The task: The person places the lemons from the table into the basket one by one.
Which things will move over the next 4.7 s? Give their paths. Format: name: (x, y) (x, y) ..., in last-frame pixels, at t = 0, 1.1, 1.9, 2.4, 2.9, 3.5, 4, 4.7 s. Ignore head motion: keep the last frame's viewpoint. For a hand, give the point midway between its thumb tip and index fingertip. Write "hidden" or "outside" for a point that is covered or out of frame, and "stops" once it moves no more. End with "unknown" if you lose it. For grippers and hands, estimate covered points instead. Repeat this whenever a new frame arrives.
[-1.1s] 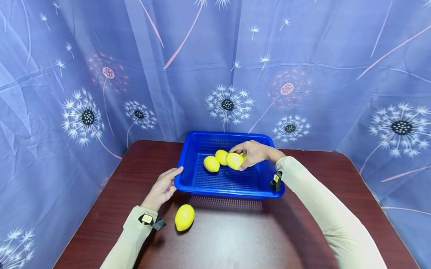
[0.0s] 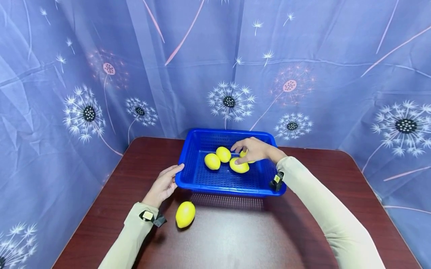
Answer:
yellow lemon: (185, 214) (185, 214) (185, 214) (185, 214) (185, 215) (185, 214) (188, 214) (199, 213)
right hand: (235, 156) (227, 165) (198, 206) (189, 215) (185, 213) (184, 214) (186, 214) (197, 213)

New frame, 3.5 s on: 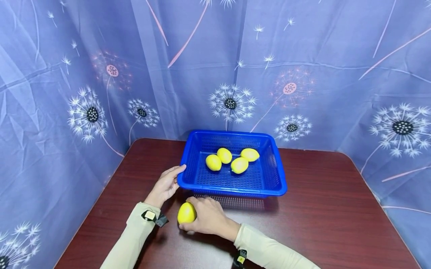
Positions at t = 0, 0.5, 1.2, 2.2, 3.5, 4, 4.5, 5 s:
yellow lemon: (187, 214) (189, 214) (201, 213) (221, 178) (240, 156) (246, 153) (250, 158) (254, 162)
right hand: (186, 215) (188, 214) (200, 212) (220, 177) (238, 156) (245, 153) (251, 157) (255, 161)

